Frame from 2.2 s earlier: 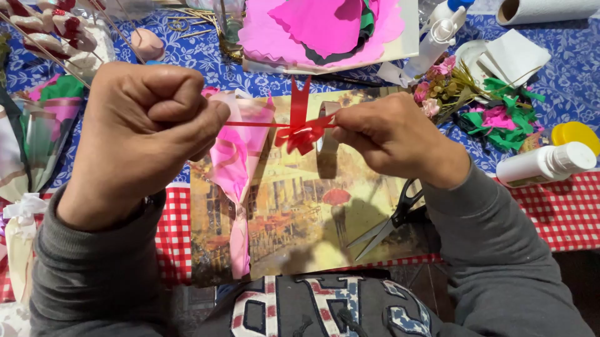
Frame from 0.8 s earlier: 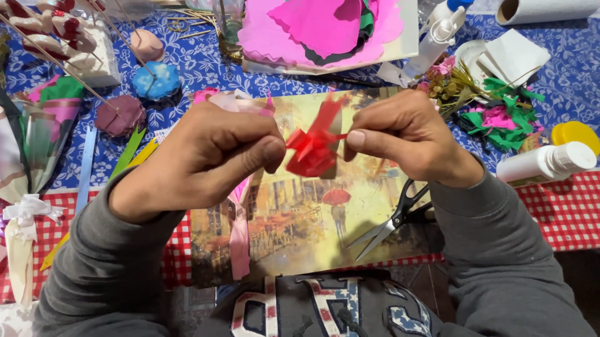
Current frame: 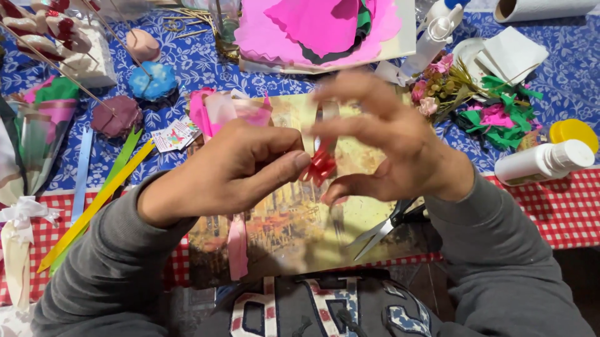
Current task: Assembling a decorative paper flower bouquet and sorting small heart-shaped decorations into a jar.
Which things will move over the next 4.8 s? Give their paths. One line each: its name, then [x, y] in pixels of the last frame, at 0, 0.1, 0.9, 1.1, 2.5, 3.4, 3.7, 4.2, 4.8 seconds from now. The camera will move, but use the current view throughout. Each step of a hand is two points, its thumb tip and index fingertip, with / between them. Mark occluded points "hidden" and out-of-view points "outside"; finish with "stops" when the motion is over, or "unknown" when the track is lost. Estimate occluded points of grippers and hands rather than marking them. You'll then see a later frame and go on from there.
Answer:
red ribbon bow: [321, 166] [321, 171] [331, 164] [327, 152] [294, 139] [298, 153] [256, 162] [241, 192] [242, 202]
left hand: [303, 163]/[296, 174] [308, 163]/[292, 179] [305, 165]/[311, 158] [301, 168]/[315, 147] [274, 143]/[279, 144] [280, 157]/[272, 163] [249, 169]/[240, 172] [231, 196]/[233, 204] [235, 206]/[234, 212]
right hand: [324, 205]/[312, 130] [322, 191]/[320, 151] [336, 169]/[335, 153] [338, 154]/[338, 149] [325, 151]/[327, 157] [343, 206]/[324, 136] [267, 179]/[254, 176] [250, 197]/[245, 200] [252, 208]/[251, 210]

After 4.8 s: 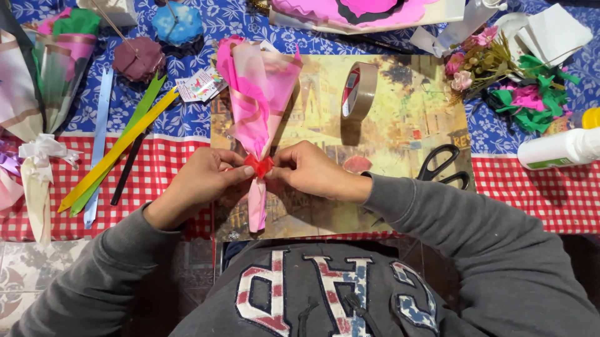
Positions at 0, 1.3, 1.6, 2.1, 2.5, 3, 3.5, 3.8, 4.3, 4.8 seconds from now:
red ribbon bow: [260, 167] [263, 173] [263, 178] [256, 185] [266, 207] [274, 217] [275, 215] [272, 197] [264, 192] [255, 187]
pink wrapped paper flower bouquet: [258, 114] [262, 124] [261, 126] [261, 133] [275, 147] [288, 153] [294, 156] [285, 140] [287, 92] [249, 112]
left hand: [252, 170]/[250, 177] [260, 178]/[263, 183] [260, 182]/[265, 183] [249, 190]/[259, 186] [259, 213]/[265, 210] [268, 225]/[275, 221] [269, 222]/[273, 210] [266, 207]/[269, 195] [259, 206]/[263, 182] [250, 194]/[247, 182]
right hand: [269, 174]/[268, 177] [272, 183]/[266, 182] [275, 186]/[266, 185] [285, 183]/[285, 189] [248, 182]/[238, 171] [251, 179]/[233, 180] [278, 200]/[242, 156] [337, 218]/[314, 207] [245, 172]/[234, 159] [293, 168]/[303, 164]

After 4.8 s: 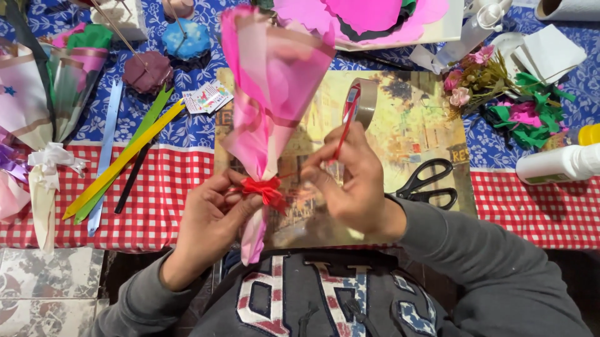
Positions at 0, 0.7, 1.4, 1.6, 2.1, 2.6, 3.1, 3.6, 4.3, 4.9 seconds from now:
red ribbon bow: [264, 191] [257, 186] [257, 183] [254, 184] [270, 192] [274, 195] [272, 194] [276, 195] [285, 199] [300, 198]
pink wrapped paper flower bouquet: [269, 117] [259, 111] [255, 115] [254, 116] [261, 115] [272, 120] [275, 124] [280, 123] [276, 120] [298, 129]
left hand: [259, 199]/[257, 187] [252, 193]/[251, 184] [253, 189]/[255, 177] [249, 192]/[254, 180] [261, 197]/[256, 191] [267, 201]/[264, 195] [267, 200]/[264, 193] [273, 202]/[270, 196] [280, 206]/[272, 196] [293, 210]/[287, 194]
right hand: [302, 173]/[312, 169] [307, 181]/[311, 181] [313, 184]/[311, 179] [308, 187]/[311, 186] [319, 176]/[310, 149] [295, 195]/[287, 194] [308, 192]/[295, 187] [294, 196]/[290, 195] [297, 194]/[288, 194] [304, 199]/[292, 183]

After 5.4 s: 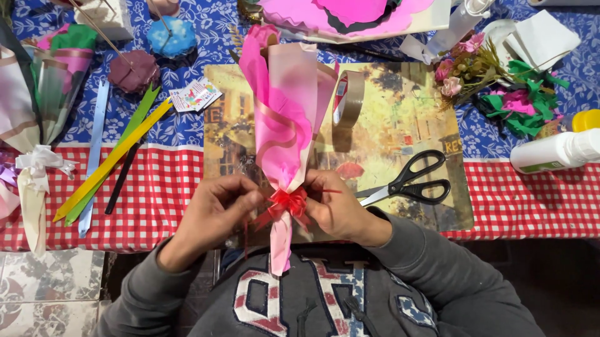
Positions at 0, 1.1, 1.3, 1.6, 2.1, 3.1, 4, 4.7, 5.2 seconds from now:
red ribbon bow: [288, 203] [290, 211] [290, 210] [282, 191] [280, 177] [265, 186] [265, 190] [259, 189] [265, 190]
pink wrapped paper flower bouquet: [284, 136] [286, 139] [284, 135] [302, 116] [313, 111] [279, 139] [274, 141] [266, 138] [264, 140]
left hand: [258, 196]/[261, 199] [253, 176]/[259, 176] [255, 181]/[265, 174] [272, 194]/[276, 189] [291, 251]/[292, 232] [222, 211]/[223, 210] [246, 168]/[247, 174] [262, 185]/[247, 177] [236, 165]/[233, 172]
right hand: [291, 198]/[282, 196] [303, 203]/[281, 190] [298, 205]/[275, 191] [293, 198]/[277, 175] [287, 179]/[281, 156] [268, 190]/[259, 184] [269, 194]/[262, 189] [265, 194]/[253, 189] [266, 197]/[260, 195]

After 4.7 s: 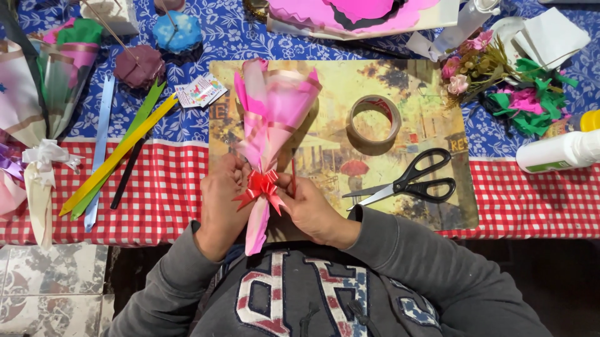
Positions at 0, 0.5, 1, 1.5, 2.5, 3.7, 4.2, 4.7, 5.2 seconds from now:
left hand: [266, 181]/[250, 172] [239, 160]/[236, 167] [235, 175]/[232, 177] [250, 188]/[237, 164] [259, 193]/[258, 180] [249, 173]/[249, 178] [246, 175]/[247, 175] stops
right hand: [268, 190]/[256, 184] [269, 192]/[263, 191] [269, 197]/[262, 194] [272, 194]/[263, 193] [271, 195]/[266, 192] [279, 198]/[266, 187] [287, 183]/[284, 187] [303, 155]/[302, 157] [287, 180]/[276, 164]

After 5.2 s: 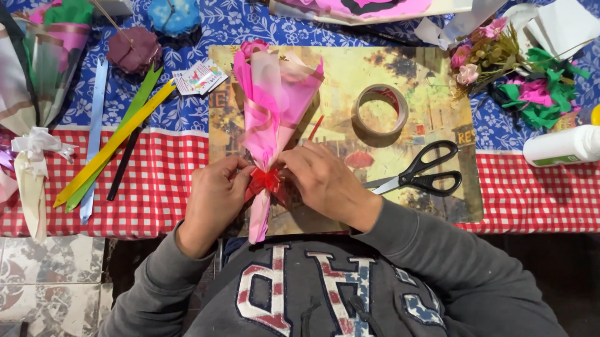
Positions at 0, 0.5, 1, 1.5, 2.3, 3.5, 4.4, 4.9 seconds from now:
red ribbon bow: [264, 180] [267, 178] [263, 177] [277, 182] [281, 183] [280, 183] [276, 186] [280, 183]
pink wrapped paper flower bouquet: [271, 122] [277, 120] [278, 119] [284, 121] stops
left hand: [250, 167]/[249, 167] [245, 167]/[237, 175] [244, 163]/[240, 166] [253, 162]/[249, 180] [254, 172]/[256, 184] [262, 175]/[263, 184] [261, 180]/[258, 186] [258, 180]/[249, 181]
right hand: [291, 174]/[280, 158] [302, 180]/[290, 171] [292, 183]/[286, 174] [310, 185]/[304, 176] [297, 178]/[298, 178] [302, 187]/[290, 172] [301, 192]/[287, 172] [306, 184]/[303, 179]

